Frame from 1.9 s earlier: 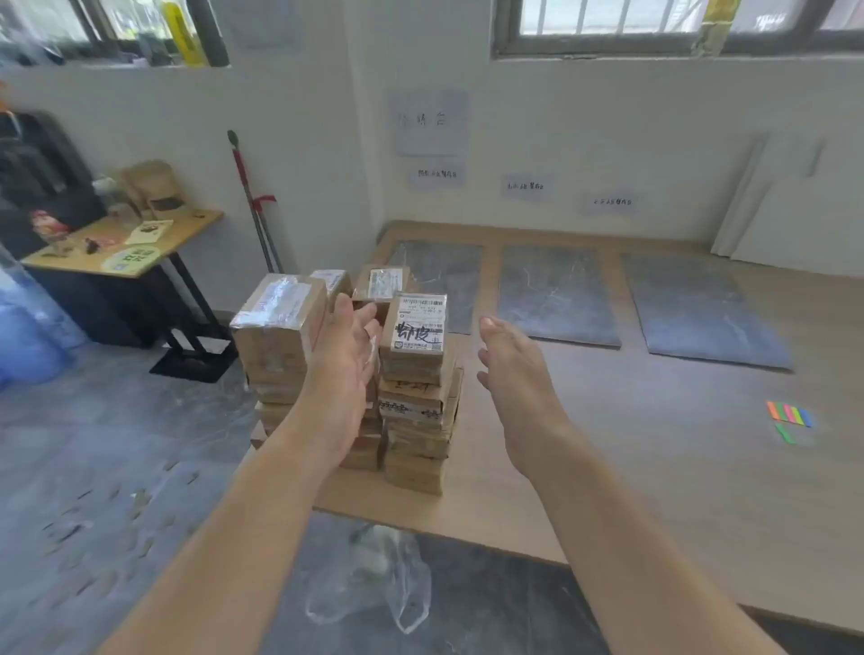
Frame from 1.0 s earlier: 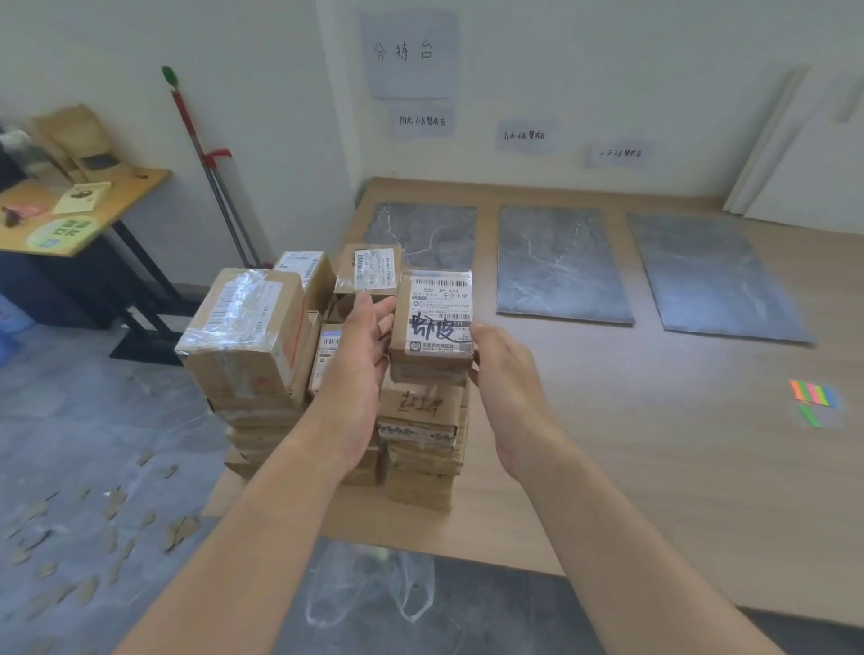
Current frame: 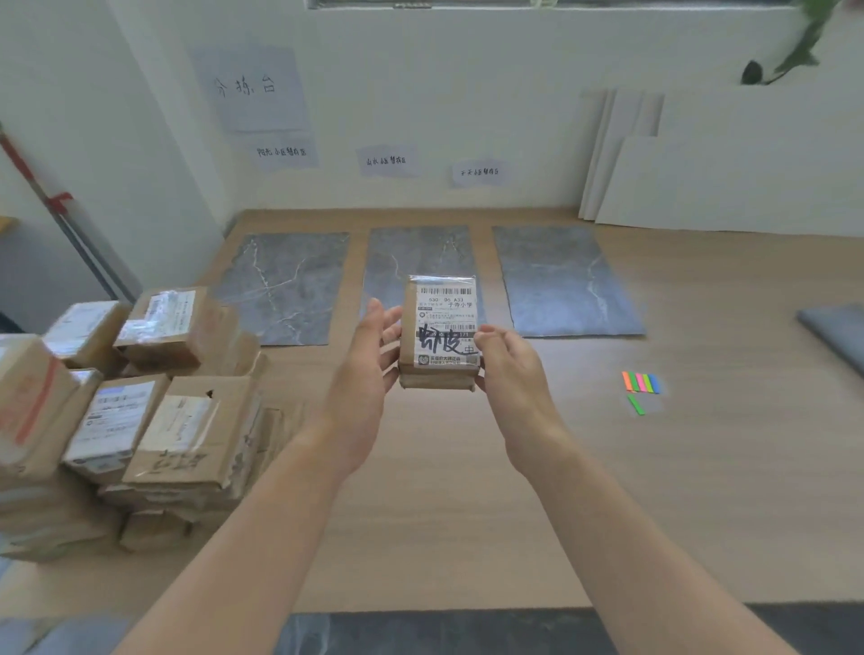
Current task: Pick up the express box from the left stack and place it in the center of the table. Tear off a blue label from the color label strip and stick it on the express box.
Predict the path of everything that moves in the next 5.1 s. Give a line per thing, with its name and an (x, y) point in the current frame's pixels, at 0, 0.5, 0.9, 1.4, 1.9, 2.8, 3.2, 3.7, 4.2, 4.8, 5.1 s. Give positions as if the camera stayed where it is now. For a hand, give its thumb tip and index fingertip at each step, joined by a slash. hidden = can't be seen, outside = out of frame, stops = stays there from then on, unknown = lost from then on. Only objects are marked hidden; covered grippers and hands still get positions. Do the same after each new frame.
small cardboard box with white shipping label: (440, 331) (471, 351) (476, 396) (480, 413) stops
blue sticky label: hidden hidden hidden hidden hidden hidden hidden (660, 381) (655, 383) (655, 380) (662, 363)
left hand: (377, 299)/(420, 305) (429, 320)/(452, 328) (444, 375)/(461, 380) (450, 398)/(466, 404) (480, 354)/(485, 357) (675, 333)/(664, 345) (670, 340)/(669, 352) (647, 351)/(650, 363) (655, 392)/(645, 397) (660, 401)/(653, 393) (660, 400)/(654, 391)
right hand: (480, 336)/(464, 331) (510, 355)/(485, 351) (507, 406)/(487, 394) (505, 427)/(495, 412) (533, 383)/(533, 372) (701, 377)/(687, 367) (709, 384)/(699, 368) (672, 388)/(666, 373) (654, 395)/(654, 383) (658, 385)/(658, 382) (673, 362)/(673, 364)

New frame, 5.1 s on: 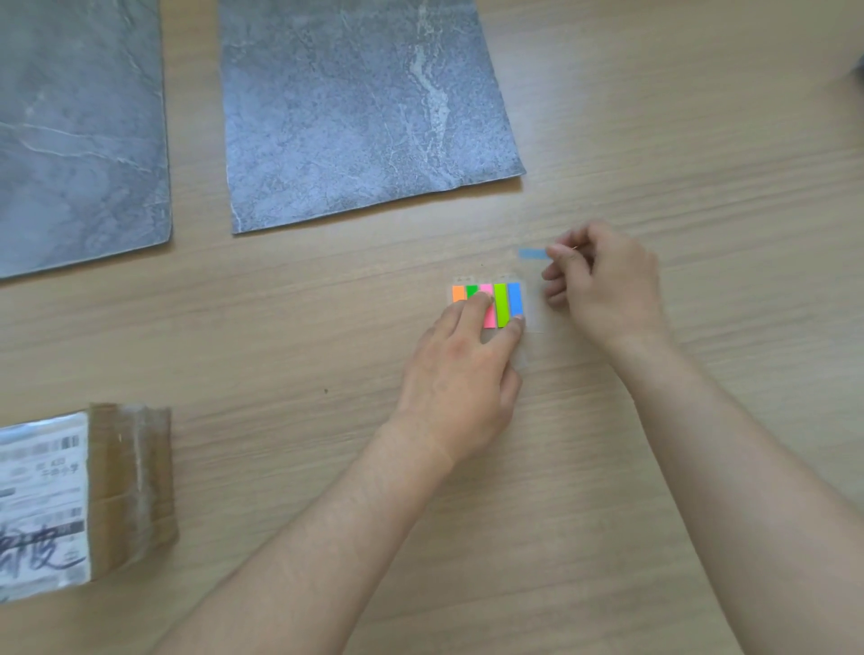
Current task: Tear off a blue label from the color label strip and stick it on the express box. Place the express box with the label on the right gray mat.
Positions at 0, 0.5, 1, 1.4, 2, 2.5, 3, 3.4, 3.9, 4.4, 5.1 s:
small cardboard box with white shipping label: (81, 500) (81, 500) (81, 500) (81, 500) (81, 500) (81, 500) (81, 500) (81, 500) (81, 500) outside hidden
blue sticky label: (533, 254) (470, 236) (310, 318) outside outside (68, 624) (86, 608) (90, 580) (79, 589) outside hidden
left hand: (506, 365)/(511, 324) (467, 235)/(469, 245) (308, 333)/(309, 313) outside outside (59, 617)/(52, 615) (71, 596)/(66, 603) (40, 614)/(37, 617) outside outside unknown
right hand: (558, 247)/(556, 255) (490, 257)/(493, 249) (383, 334)/(381, 319) (162, 573)/(145, 550) (100, 631)/(15, 588) (92, 613)/(50, 567) (75, 585)/(64, 561) (101, 576)/(79, 558) (82, 597)/(63, 563) outside unknown

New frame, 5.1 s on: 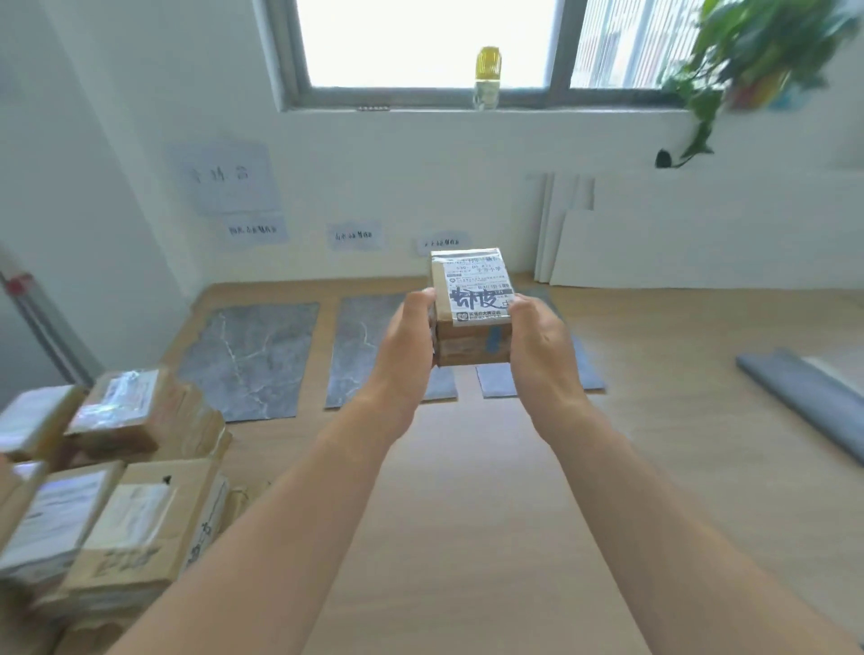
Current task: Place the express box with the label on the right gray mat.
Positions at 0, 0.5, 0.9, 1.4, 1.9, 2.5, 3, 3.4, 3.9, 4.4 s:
small cardboard box with white shipping label: (471, 305) (499, 275) (568, 261) (598, 252) (577, 276) (546, 298) stops
blue sticky label: (494, 340) (526, 306) (595, 283) (623, 266) (597, 286) (559, 305) (554, 303) (554, 303) (554, 303) hidden
left hand: (437, 291)/(475, 302) (471, 251)/(511, 262) (561, 243)/(582, 249) (608, 228)/(622, 236) (576, 263)/(601, 259) (542, 287)/(554, 289) (537, 284)/(545, 285) (549, 266)/(543, 269) (582, 211)/(573, 212) (555, 218)/(559, 218)
right hand: (518, 303)/(491, 303) (548, 267)/(523, 269) (612, 253)/(590, 253) (630, 245)/(615, 243) (602, 272)/(592, 269) (567, 292)/(558, 294) (564, 295)/(559, 294) (581, 275)/(575, 271) (626, 208)/(612, 206) (620, 209)/(604, 201)

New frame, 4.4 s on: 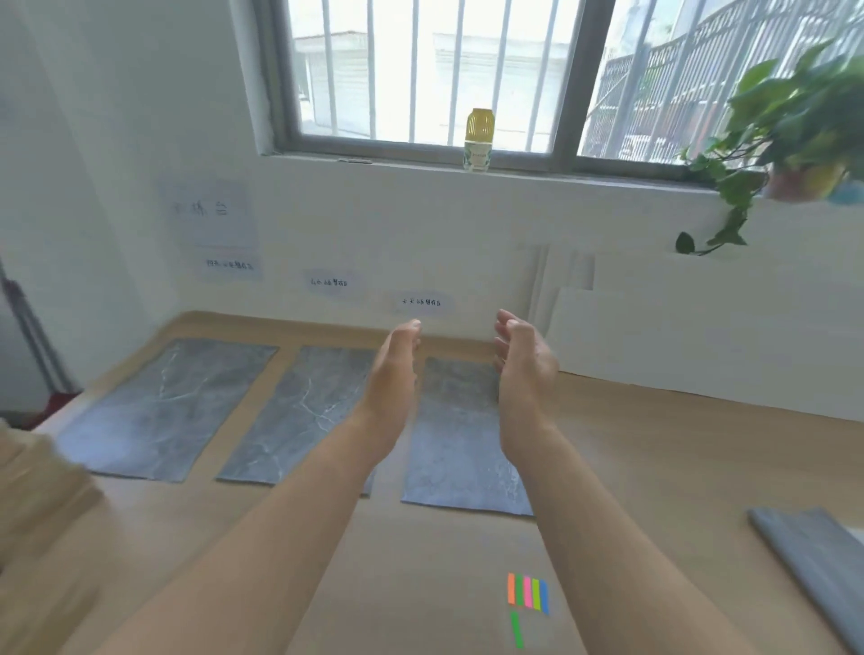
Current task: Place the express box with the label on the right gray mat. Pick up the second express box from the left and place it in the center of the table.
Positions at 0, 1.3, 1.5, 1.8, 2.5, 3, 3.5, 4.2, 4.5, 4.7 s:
taped cardboard box with small label and handwriting: hidden outside outside outside outside outside (23, 632) (293, 640) (319, 650) outside
left hand: (417, 328)/(432, 326) outside outside outside outside outside outside (220, 639)/(252, 643) (254, 649)/(285, 647) outside
right hand: (509, 328)/(493, 313) outside outside outside outside outside (57, 649)/(41, 619) (325, 651)/(325, 618) outside/(350, 641) outside/(352, 654)

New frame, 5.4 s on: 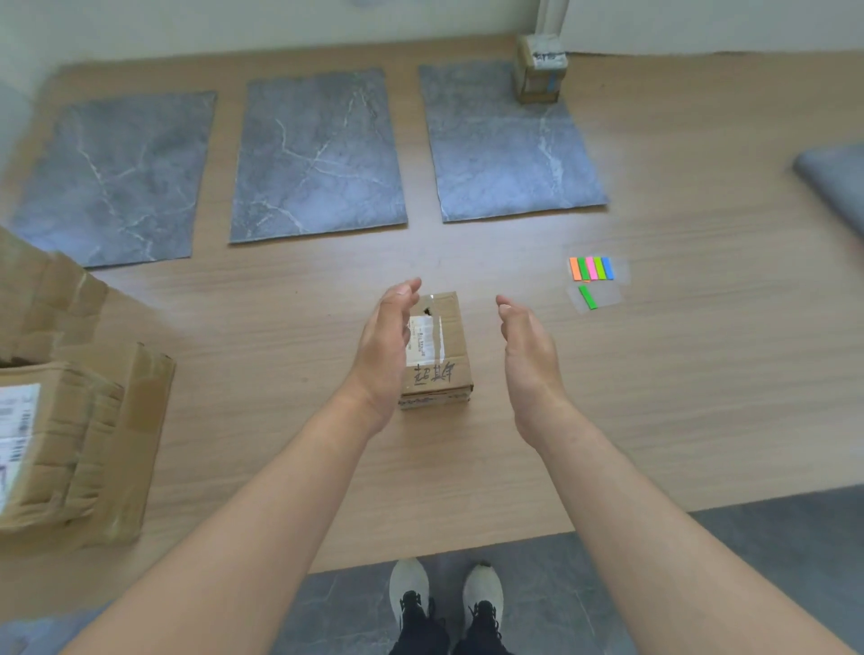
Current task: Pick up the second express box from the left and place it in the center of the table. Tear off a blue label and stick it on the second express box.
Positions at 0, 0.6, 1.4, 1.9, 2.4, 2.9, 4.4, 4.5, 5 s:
blue sticky label: hidden hidden (610, 266) (608, 263) (607, 262) (637, 211) (472, 379) (471, 398) (459, 409)
left hand: (409, 291)/(428, 277) (582, 235)/(586, 239) (595, 236)/(600, 242) (617, 247)/(622, 249) (615, 286)/(606, 276) (617, 243)/(613, 246) (464, 376)/(465, 381) (462, 393)/(463, 398) (452, 405)/(455, 406)
right hand: (504, 310)/(496, 294) (656, 260)/(620, 253) (619, 270)/(612, 255) (606, 276)/(604, 260) (613, 265)/(607, 262) (648, 222)/(647, 218) (508, 361)/(484, 339) (501, 370)/(474, 349) (476, 393)/(461, 378)

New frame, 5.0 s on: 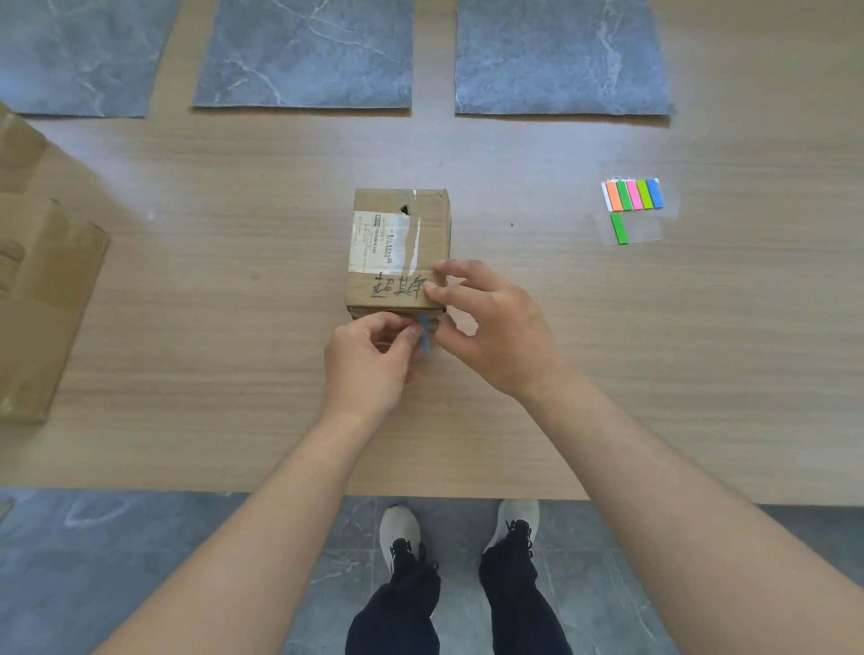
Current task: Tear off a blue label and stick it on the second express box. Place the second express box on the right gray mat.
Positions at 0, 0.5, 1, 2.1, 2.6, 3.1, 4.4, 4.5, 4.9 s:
taped cardboard box with small label and handwriting: (398, 253) (398, 253) (398, 253) outside outside outside outside outside hidden
blue sticky label: (424, 334) (425, 334) (422, 320) outside outside outside outside outside hidden
left hand: (416, 327)/(419, 329) (416, 323)/(419, 325) (309, 298)/(338, 283) outside outside outside outside outside outside
right hand: (447, 317)/(432, 294) (430, 310)/(438, 302) (414, 323)/(430, 288) outside outside outside outside outside outside

